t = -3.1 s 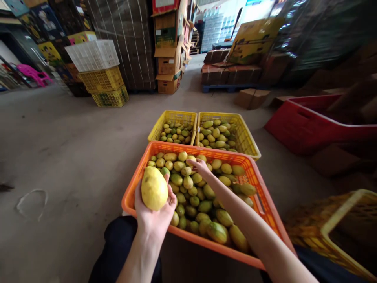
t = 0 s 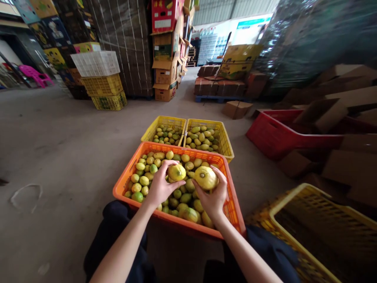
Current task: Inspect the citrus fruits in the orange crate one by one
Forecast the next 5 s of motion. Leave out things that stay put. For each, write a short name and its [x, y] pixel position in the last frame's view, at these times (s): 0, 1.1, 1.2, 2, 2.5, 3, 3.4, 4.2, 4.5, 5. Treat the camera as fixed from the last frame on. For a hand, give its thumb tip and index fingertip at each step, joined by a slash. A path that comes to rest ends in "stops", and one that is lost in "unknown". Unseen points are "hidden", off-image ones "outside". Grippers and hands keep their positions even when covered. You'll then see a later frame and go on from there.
large pale yellow lemon: [205, 178] [198, 181] [197, 180] [203, 172] [200, 173] [199, 174] [202, 175] [200, 179] [200, 177] [201, 183]
small bright yellow lemon: [176, 172] [174, 173] [174, 173] [175, 166] [176, 169] [176, 168] [170, 170] [167, 171] [170, 173] [168, 174]
left hand: [186, 183]/[178, 166] [170, 165]/[177, 173] [174, 166]/[173, 168] [173, 166]/[171, 162] [170, 167]/[176, 163] [169, 168]/[175, 163] [169, 165]/[174, 165] [164, 162]/[173, 166] stops
right hand: [195, 179]/[213, 169] [201, 171]/[193, 176] [198, 173]/[196, 173] [203, 175]/[207, 170] [205, 171]/[200, 168] [204, 173]/[200, 169] [207, 170]/[203, 169] [205, 170]/[199, 169] [207, 170]/[199, 170] [204, 170]/[198, 172]

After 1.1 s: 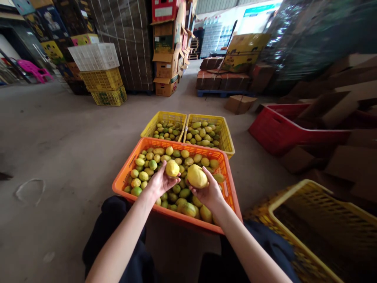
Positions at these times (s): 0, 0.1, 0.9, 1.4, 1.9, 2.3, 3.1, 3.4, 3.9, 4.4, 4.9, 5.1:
large pale yellow lemon: [197, 176] [195, 175] [201, 168] [198, 169] [197, 169] [201, 170] [199, 175] [199, 172] [199, 178] [192, 180] stops
small bright yellow lemon: [172, 168] [172, 168] [173, 161] [174, 165] [174, 163] [168, 166] [165, 166] [168, 169] [166, 169] [165, 170] [162, 169] [160, 167]
left hand: [168, 160]/[175, 168] [172, 162]/[171, 164] [170, 162]/[169, 157] [168, 162]/[174, 159] [167, 163]/[174, 158] [167, 161]/[172, 161] [162, 158]/[171, 162] [164, 161]/[171, 164] [163, 160]/[171, 164] [160, 163]/[171, 163] [158, 163]/[166, 162] [155, 159]/[161, 162]
right hand: [199, 167]/[192, 172] [196, 169]/[195, 169] [201, 171]/[205, 165] [204, 166]/[199, 163] [203, 168]/[198, 164] [206, 166]/[201, 164] [203, 165]/[197, 165] [205, 166]/[198, 165] [203, 166]/[196, 168] [192, 170]/[188, 169] [195, 169]/[188, 171] [196, 169]/[192, 170]

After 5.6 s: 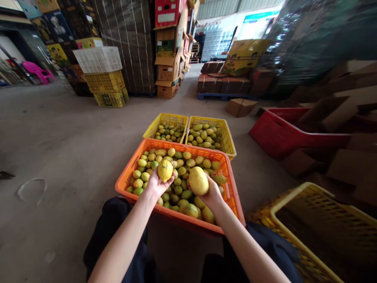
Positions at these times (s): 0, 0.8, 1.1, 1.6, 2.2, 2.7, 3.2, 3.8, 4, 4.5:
large pale yellow lemon: [199, 181] [199, 179] [197, 178] [198, 176] [192, 177] [193, 177] [196, 176] [195, 173] [198, 171] [202, 173]
small bright yellow lemon: [165, 170] [167, 169] [170, 170] [171, 168] [168, 164] [168, 169] [171, 170] [171, 164] [171, 166] [166, 165]
left hand: [162, 164]/[168, 162] [162, 164]/[172, 163] [164, 165]/[175, 167] [168, 162]/[172, 164] [175, 166]/[165, 157] [177, 176]/[168, 162] [178, 178]/[168, 164] [169, 164]/[169, 162] [165, 163]/[170, 164] [159, 161]/[169, 163]
right hand: [200, 171]/[197, 171] [203, 172]/[194, 170] [202, 171]/[193, 172] [200, 171]/[197, 169] [186, 184]/[191, 171] [183, 184]/[194, 168] [184, 182]/[197, 167] [195, 177]/[196, 166] [203, 174]/[196, 165] [208, 168]/[197, 167]

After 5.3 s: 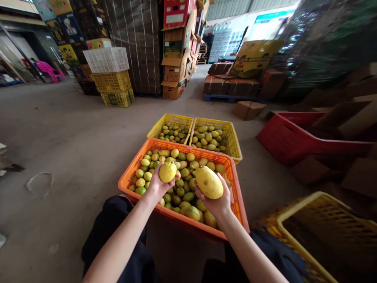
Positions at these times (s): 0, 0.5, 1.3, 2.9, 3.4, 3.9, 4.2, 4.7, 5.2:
large pale yellow lemon: [209, 182] [206, 180] [203, 185] [200, 190] [186, 214] [223, 134] [224, 138] stops
oblong greenish-yellow lemon: hidden hidden hidden [157, 193] [157, 193] [157, 193] [157, 193] [156, 188] [173, 173]
left hand: [162, 162]/[173, 166] [163, 160]/[171, 165] [162, 163]/[170, 162] [176, 172]/[177, 176] [157, 202]/[159, 195] [149, 193]/[152, 188] [154, 189]/[161, 188] [164, 195]/[162, 190] [173, 173]/[172, 171]
right hand: [214, 173]/[204, 172] [208, 175]/[202, 172] [204, 175]/[199, 172] [212, 189]/[208, 188] [185, 208]/[181, 215] [217, 152]/[218, 150] [196, 189]/[194, 184] [213, 181]/[214, 177] [222, 181]/[225, 178]

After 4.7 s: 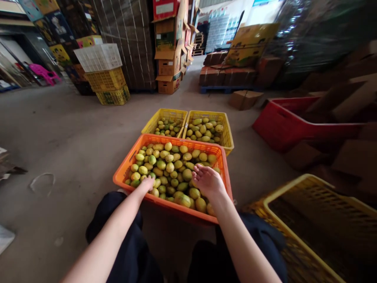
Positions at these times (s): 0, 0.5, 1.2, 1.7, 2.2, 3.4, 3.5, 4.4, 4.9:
oblong greenish-yellow lemon: [151, 180] [164, 164] [144, 158] [128, 155] [127, 156] [134, 156] [132, 157] [154, 163] [151, 168]
plump yellow lemon with green patch: [182, 200] [182, 200] [182, 200] [182, 200] [183, 201] hidden hidden [173, 163] [168, 171]
left hand: [158, 186]/[157, 181] [164, 164]/[163, 162] [137, 154]/[141, 148] [124, 148]/[127, 145] [124, 150]/[126, 147] [130, 150]/[133, 147] [129, 150]/[131, 147] [151, 153]/[157, 151] [147, 155]/[154, 154]
right hand: [198, 168]/[200, 165] [206, 168]/[209, 164] [184, 174]/[185, 171] [176, 179]/[175, 178] [175, 185]/[181, 187] unknown

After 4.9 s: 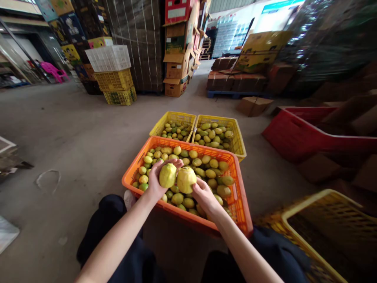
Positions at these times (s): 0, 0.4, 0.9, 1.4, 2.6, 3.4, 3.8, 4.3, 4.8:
oblong greenish-yellow lemon: [168, 175] [167, 179] [169, 177] [165, 176] [163, 178] [178, 193] [183, 190] [182, 191] [181, 184]
plump yellow lemon with green patch: [186, 180] [185, 186] [185, 187] [186, 186] [189, 189] [196, 197] [204, 198] [204, 199] [198, 191]
left hand: [163, 161]/[171, 161] [161, 162]/[169, 166] [163, 165]/[171, 162] [162, 165]/[167, 165] [159, 167]/[164, 166] [177, 178]/[181, 185] [178, 169]/[185, 165] [177, 169]/[183, 163] [175, 168]/[184, 169]
right hand: [192, 184]/[181, 177] [195, 195]/[180, 180] [192, 186]/[179, 181] [189, 181]/[183, 175] [192, 172]/[184, 178] [200, 184]/[191, 185] [215, 182]/[202, 181] [215, 184]/[201, 183] [205, 175]/[198, 179]

